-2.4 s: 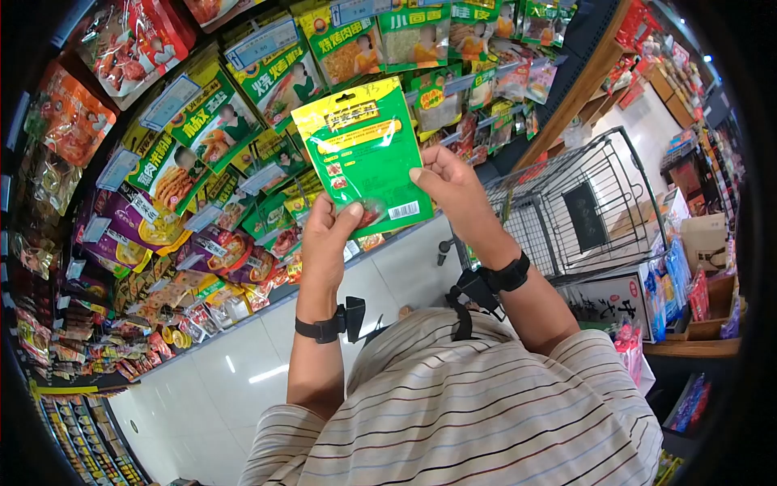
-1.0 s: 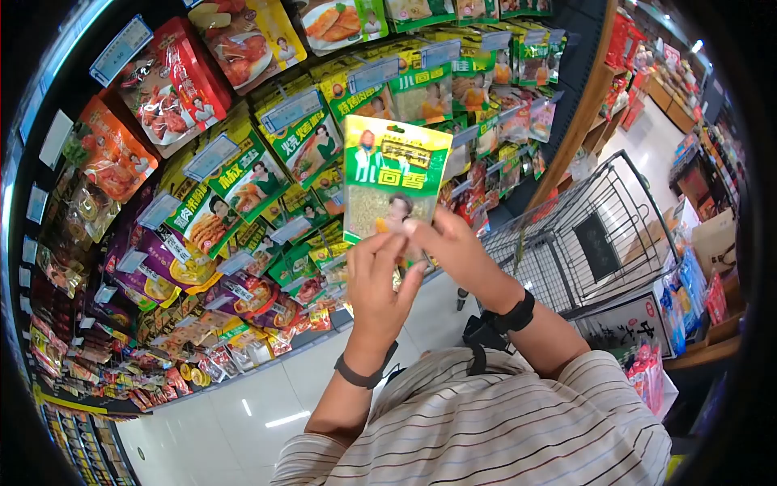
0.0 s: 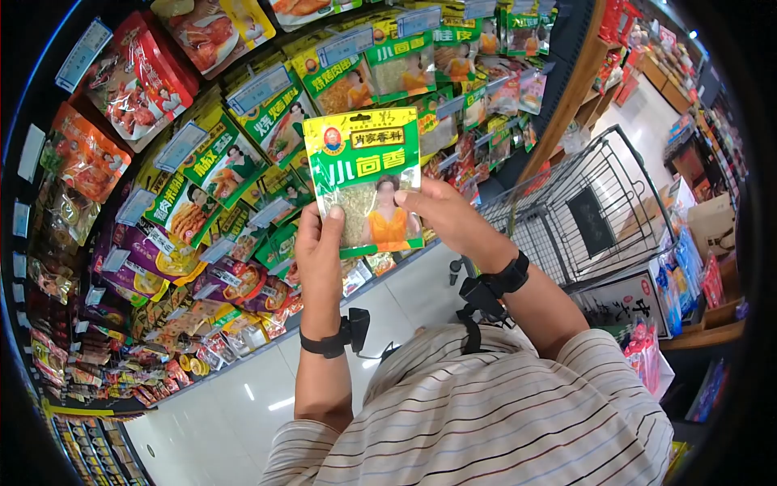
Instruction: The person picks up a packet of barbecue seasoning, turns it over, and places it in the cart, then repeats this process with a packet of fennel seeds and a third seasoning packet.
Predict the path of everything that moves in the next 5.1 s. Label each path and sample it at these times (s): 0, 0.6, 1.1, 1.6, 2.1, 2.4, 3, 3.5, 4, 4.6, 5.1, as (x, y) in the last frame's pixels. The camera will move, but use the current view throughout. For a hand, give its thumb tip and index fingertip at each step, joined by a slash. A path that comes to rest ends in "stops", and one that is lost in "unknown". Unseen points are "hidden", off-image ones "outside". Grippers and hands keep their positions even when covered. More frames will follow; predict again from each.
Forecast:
green and yellow fennel seed packet: (365, 183) (368, 184) (387, 182) (408, 175) (447, 142) (473, 124) (470, 129) (456, 118) (409, 113) (420, 91) (417, 65)
blue price tag holder: (419, 22) (419, 22) (419, 22) (419, 22) (419, 22) (419, 22) (419, 22) (419, 22) (419, 22) (420, 6) (425, 4)
left hand: (335, 208)/(338, 202) (342, 210)/(345, 206) (362, 204)/(365, 202) (378, 197)/(375, 189) (430, 170)/(421, 155) (470, 153)/(461, 138) (499, 166)/(470, 132) (444, 118)/(432, 108) (391, 105)/(390, 102) (400, 82)/(401, 86) (396, 56)/(400, 60)
right hand: (401, 193)/(380, 187) (402, 195)/(390, 201) (419, 194)/(407, 194) (442, 183)/(427, 181) (477, 156)/(462, 159) (502, 143)/(489, 149) (506, 156)/(503, 128) (494, 120)/(477, 120) (459, 27)/(448, 27) outside outside

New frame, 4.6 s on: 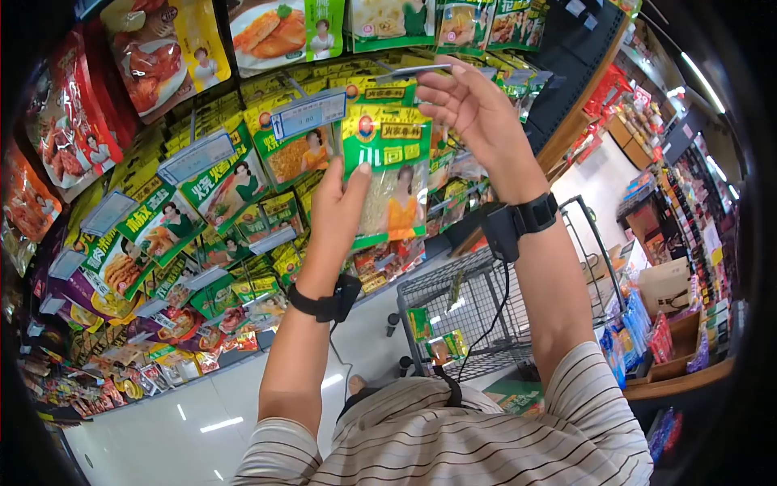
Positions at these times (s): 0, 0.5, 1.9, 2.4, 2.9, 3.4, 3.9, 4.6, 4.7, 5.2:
green and yellow fennel seed packet: (386, 174) (389, 138) (367, 129) stops
green and yellow fennel seed packet: (455, 290) (455, 290) (455, 290) (455, 290) (462, 283) (492, 273) (488, 277) (383, 300) (380, 299) (420, 257)
blue price tag holder: (413, 72) (420, 71) (404, 90) stops
left hand: (366, 165)/(366, 167) (368, 128)/(371, 131) (389, 237)/(375, 223) (401, 333)/(394, 330) (408, 342)/(401, 342) (446, 319)/(437, 307) (468, 333)/(467, 288) (347, 287)/(355, 271) (346, 287)/(355, 267) (370, 295)/(362, 271)
right hand: (463, 69)/(440, 61) (462, 69)/(439, 62) (502, 230)/(489, 229) (450, 309)/(454, 315) (457, 296)/(460, 297) (506, 283)/(494, 277) (500, 294)/(486, 278) (451, 293)/(438, 290) (436, 302)/(424, 298) (439, 291)/(434, 282)

